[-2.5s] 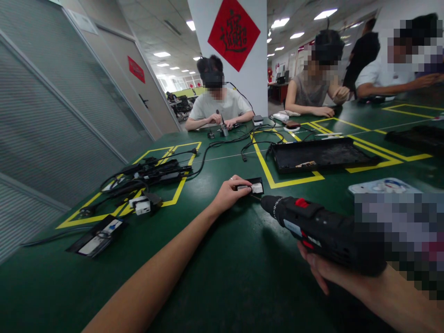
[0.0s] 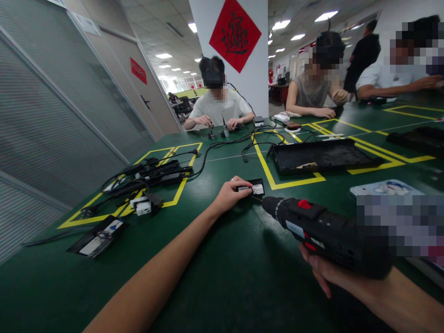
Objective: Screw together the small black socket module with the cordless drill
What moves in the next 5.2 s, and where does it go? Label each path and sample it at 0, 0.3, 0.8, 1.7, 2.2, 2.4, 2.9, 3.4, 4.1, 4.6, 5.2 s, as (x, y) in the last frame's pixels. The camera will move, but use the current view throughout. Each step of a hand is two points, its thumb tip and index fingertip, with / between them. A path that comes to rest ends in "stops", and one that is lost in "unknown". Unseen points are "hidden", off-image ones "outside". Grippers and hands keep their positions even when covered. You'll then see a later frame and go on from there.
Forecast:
right hand: (300, 265)/(303, 264) (300, 263)/(304, 262) (301, 260)/(305, 262) (299, 260)/(304, 261) (300, 256)/(304, 262) (298, 257)/(304, 261) (297, 257)/(302, 262) (292, 248)/(292, 257) (296, 252)/(298, 257) (293, 242)/(290, 254) (305, 254)/(321, 277)

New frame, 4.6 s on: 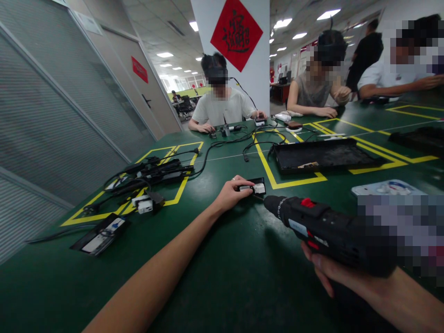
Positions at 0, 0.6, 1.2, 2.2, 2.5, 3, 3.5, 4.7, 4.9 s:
right hand: (295, 241)/(292, 253) (307, 252)/(324, 275) (309, 261)/(312, 264) (310, 253)/(319, 273) (310, 258)/(319, 272) (309, 259)/(315, 269) (311, 258)/(311, 265) (310, 251)/(323, 279) (307, 254)/(308, 264)

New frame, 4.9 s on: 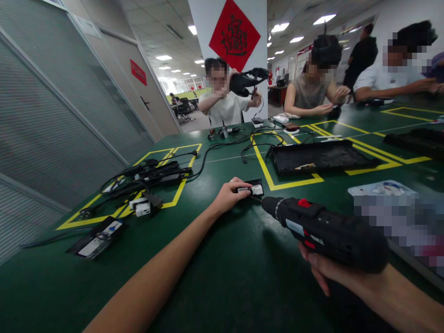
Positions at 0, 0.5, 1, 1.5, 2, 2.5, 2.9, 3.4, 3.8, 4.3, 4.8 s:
right hand: (304, 254)/(305, 264) (306, 248)/(308, 268) (307, 248)/(313, 269) (308, 249)/(320, 275) (307, 249)/(324, 278) (307, 249)/(328, 281) (308, 248)/(325, 280) (308, 248)/(326, 280) (308, 248)/(325, 278) (304, 247)/(323, 278) (304, 247)/(315, 274)

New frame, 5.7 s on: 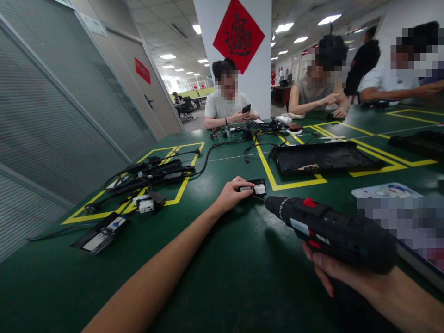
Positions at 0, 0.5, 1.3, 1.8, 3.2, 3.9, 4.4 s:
right hand: (311, 246)/(330, 281) (313, 250)/(332, 283) (306, 257)/(309, 263) (307, 253)/(308, 262) (303, 251)/(305, 260) (308, 254)/(309, 260) (296, 252)/(308, 258)

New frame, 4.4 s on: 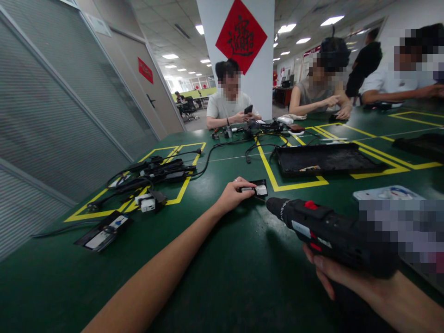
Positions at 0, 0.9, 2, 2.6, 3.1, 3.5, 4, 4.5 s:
right hand: (297, 253)/(308, 260) (305, 257)/(310, 263) (307, 256)/(307, 256) (301, 256)/(310, 261) (304, 258)/(308, 262) (305, 258)/(309, 262) stops

